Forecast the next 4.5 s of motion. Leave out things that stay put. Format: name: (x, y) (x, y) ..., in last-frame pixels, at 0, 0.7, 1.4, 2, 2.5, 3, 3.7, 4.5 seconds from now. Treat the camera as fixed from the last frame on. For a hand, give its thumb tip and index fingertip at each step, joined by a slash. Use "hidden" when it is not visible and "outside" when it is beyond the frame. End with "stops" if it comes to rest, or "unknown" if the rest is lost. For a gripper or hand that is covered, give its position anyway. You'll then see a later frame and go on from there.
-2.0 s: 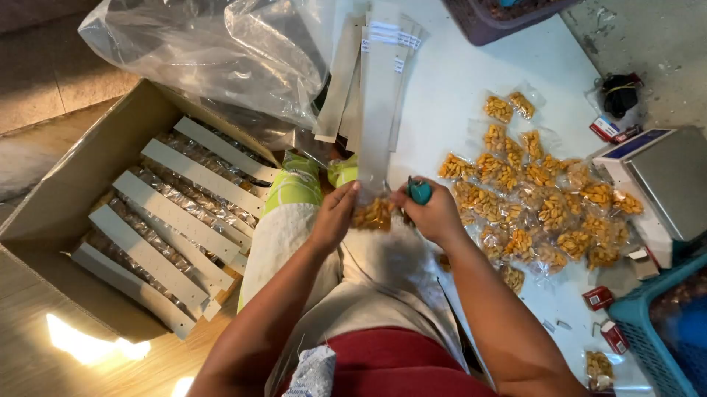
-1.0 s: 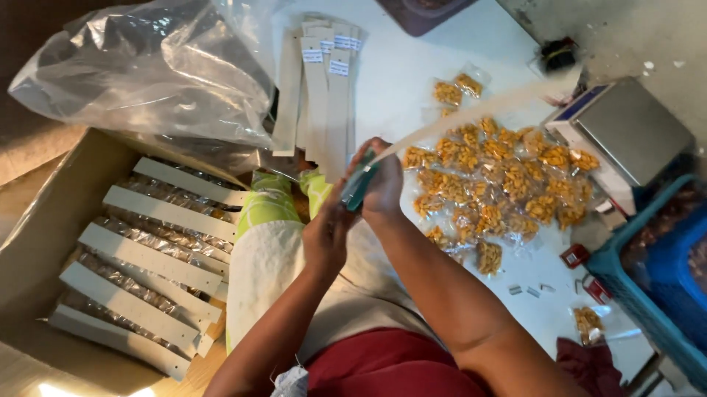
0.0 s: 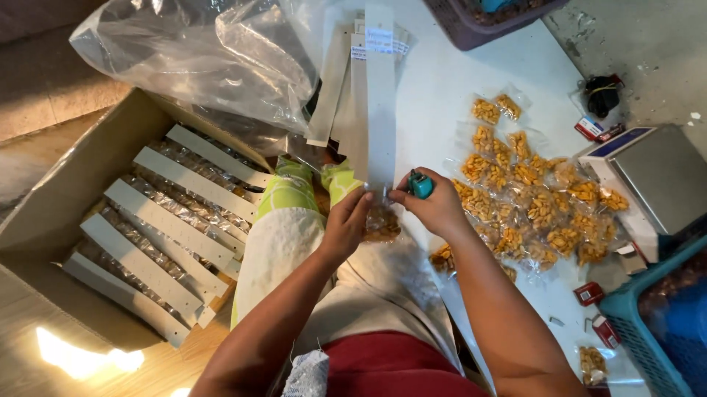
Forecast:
teal stapler: (420, 185) (439, 191) (512, 198) (433, 196) (443, 183) (460, 179) (461, 212) (456, 186)
labelled cardboard strip: (380, 110) (447, 142) (394, 169) (408, 149) (433, 138) (410, 153) (403, 178) (416, 163)
clear packet of orange snacks: (381, 235) (380, 250) (380, 263) (386, 255) hidden hidden (387, 270) (392, 265)
clear packet of orange snacks: (380, 218) (404, 242) (384, 243) hidden hidden hidden hidden hidden
left hand: (370, 193)/(379, 192) (409, 226)/(402, 202) (391, 212)/(389, 213) (391, 202)/(397, 201) (396, 209)/(404, 178) (398, 205)/(399, 191) (398, 207)/(394, 212) (399, 206)/(401, 188)
right hand: (389, 198)/(401, 190) (455, 156)/(449, 167) (502, 211)/(512, 211) (405, 207)/(417, 206) (466, 141)/(452, 158) (471, 148)/(471, 153) (458, 222)/(468, 209) (432, 181)/(440, 184)

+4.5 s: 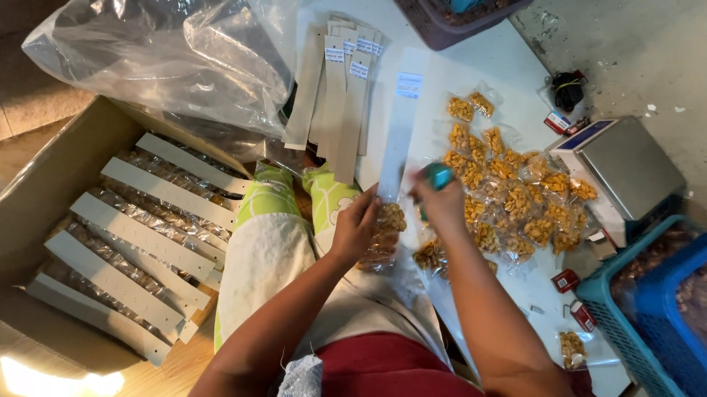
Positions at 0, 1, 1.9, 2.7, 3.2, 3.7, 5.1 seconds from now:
teal stapler: (434, 181) (427, 189) (409, 185) (423, 145) (431, 172) (416, 175) (412, 189)
labelled cardboard strip: (394, 160) (369, 184) (376, 177) (373, 207) (365, 191) (377, 190) (377, 197)
clear packet of orange snacks: (376, 262) (376, 279) (366, 277) (380, 287) (373, 291) (372, 284) (372, 290)
left hand: (379, 203)/(381, 186) (369, 208)/(366, 202) (367, 200)/(369, 195) (366, 205)/(371, 204) (367, 201)/(362, 190) (365, 191)/(369, 179) (371, 181)/(373, 174)
right hand: (411, 177)/(419, 180) (422, 195)/(433, 191) (387, 195)/(389, 189) (404, 160)/(424, 146) (413, 185)/(411, 179) (406, 155)/(404, 167) (390, 185)/(399, 187)

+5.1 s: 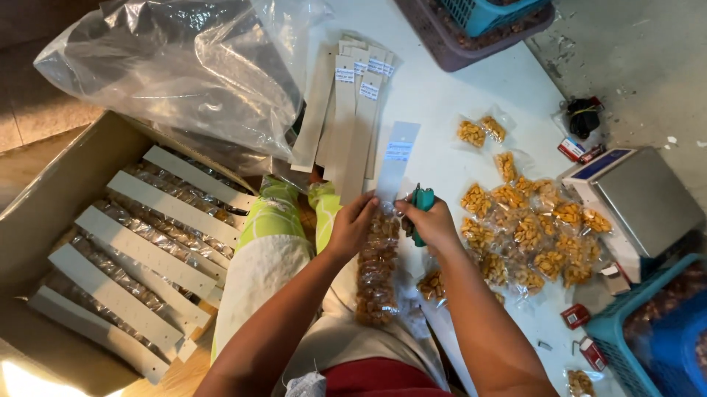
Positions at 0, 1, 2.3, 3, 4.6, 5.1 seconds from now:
teal stapler: (420, 210) (472, 151) (412, 182) (523, 120) (489, 189) (502, 208)
labelled cardboard strip: (383, 217) (378, 221) (389, 220) (379, 230) (355, 248) (36, 266)
clear packet of orange snacks: (374, 314) (374, 311) (372, 308) hidden (360, 316) hidden
clear packet of orange snacks: (493, 128) (493, 128) (493, 128) (491, 133) (364, 255) (17, 274)
left hand: (378, 202)/(380, 194) (380, 204)/(373, 207) (390, 207)/(395, 179) (376, 200)/(377, 196) (358, 226)/(355, 217) (17, 272)/(4, 250)
right hand: (397, 205)/(406, 207) (470, 161)/(483, 146) (448, 152)/(427, 160) (512, 126)/(518, 124) (546, 178)/(487, 162) unknown

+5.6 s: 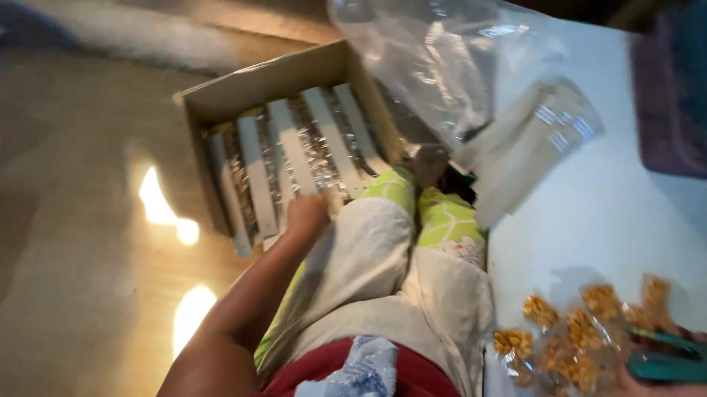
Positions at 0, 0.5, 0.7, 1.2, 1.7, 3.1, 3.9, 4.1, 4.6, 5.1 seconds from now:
teal stapler: (667, 358) outside outside (542, 311) (547, 280) (553, 283) (553, 268) (587, 282) (637, 317) (576, 272)
labelled cardboard strip: (521, 179) (522, 174) (512, 174) (484, 193) (525, 164) (568, 181) (686, 248) (606, 221) (534, 201) (588, 184)
clear packet of orange snacks: (540, 311) (540, 311) (540, 311) (538, 308) hidden (503, 278) (506, 278) (507, 278) (501, 269) (511, 283)
clear packet of orange snacks: hidden hidden hidden hidden hidden hidden hidden hidden (588, 318) (512, 270)
left hand: (318, 216)/(317, 214) (472, 221)/(455, 218) (465, 223)/(454, 208) (445, 229)/(451, 220) (452, 231)/(456, 229) (517, 256)/(520, 250) (532, 270)/(558, 256) (515, 256)/(520, 244) (511, 253)/(518, 226) (522, 246)/(519, 257)
right hand: (590, 348)/(673, 362) outside outside (533, 324)/(548, 309) (539, 296)/(553, 275) (516, 269)/(529, 281) (611, 272)/(583, 260) (571, 257)/(569, 266) (603, 313)/(610, 309) (533, 259)/(550, 261)

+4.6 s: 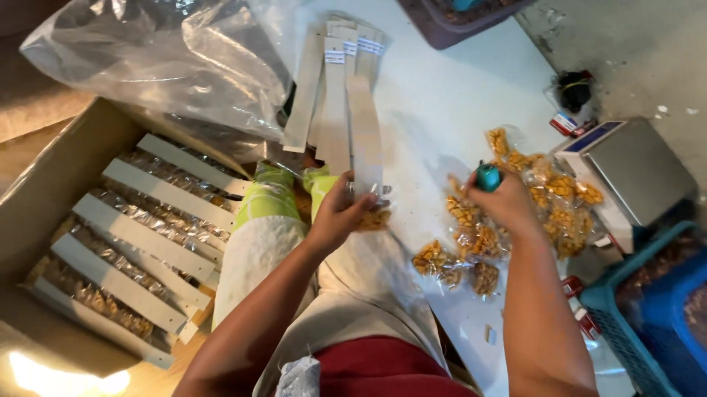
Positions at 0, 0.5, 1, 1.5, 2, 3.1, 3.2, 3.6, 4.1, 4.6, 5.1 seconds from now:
teal stapler: (487, 178) (425, 179) (440, 162) (434, 184) (516, 212) (424, 179) (422, 178) (472, 171) (458, 226) (416, 297) (433, 279)
labelled cardboard strip: (366, 143) (388, 106) (429, 87) (448, 129) (384, 133) (437, 107) (455, 112) (403, 169) (373, 173) (379, 167) (379, 167)
clear packet of orange snacks: (373, 218) (384, 225) hidden hidden hidden hidden hidden (380, 266) hidden hidden hidden
clear packet of orange snacks: (462, 202) (384, 211) (389, 204) (395, 227) (377, 233) hidden hidden hidden hidden hidden hidden
clear packet of orange snacks: hidden hidden hidden hidden (492, 222) (400, 217) (397, 224) (389, 246) (385, 236) (382, 225) (382, 225)
left hand: (374, 199)/(367, 173) (376, 189)/(381, 198) (381, 187)/(389, 158) (386, 207)/(392, 207) (385, 210)/(380, 201) (396, 203)/(401, 171) (396, 206)/(404, 171) (390, 215)/(377, 212) (396, 222)/(385, 198) (379, 275)/(388, 281) (394, 267)/(403, 265)
right hand: (468, 191)/(470, 185) (392, 191)/(405, 184) (463, 126)/(443, 143) (441, 158)/(437, 164) (497, 218)/(505, 218) (451, 135)/(432, 145) (466, 147)/(439, 158) (450, 184)/(469, 176) (443, 207)/(445, 211) (437, 339)/(432, 330) (508, 326)/(514, 317)

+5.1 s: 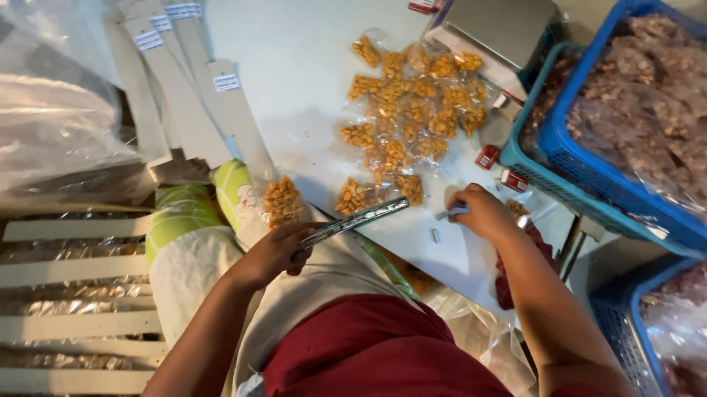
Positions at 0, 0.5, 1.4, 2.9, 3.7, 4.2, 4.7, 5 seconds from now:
teal stapler: (353, 222) (350, 212) (339, 213) (460, 164) (327, 159) (323, 148) (315, 158) (357, 138)
labelled cardboard strip: (249, 141) (249, 141) (249, 141) (266, 149) (277, 125) (275, 101) (320, 126) (288, 156)
clear packet of orange snacks: hidden hidden hidden (296, 233) (305, 234) (310, 243) (315, 254) (319, 261)
clear packet of orange snacks: hidden hidden hidden hidden (302, 207) (298, 200) (307, 216) (312, 224)
left hand: (311, 232)/(323, 223) (308, 222)/(322, 217) (295, 222)/(300, 232) (276, 194)/(257, 182) (265, 184)/(284, 181) (281, 185)/(277, 163) (293, 195)/(288, 158) (288, 202)/(295, 197)
right hand: (450, 222)/(452, 211) (438, 237)/(434, 227) (305, 236)/(299, 224) (438, 168)/(454, 166) (307, 180)/(314, 170) (297, 172)/(310, 161) (340, 110)/(310, 136) (345, 167)/(358, 145)

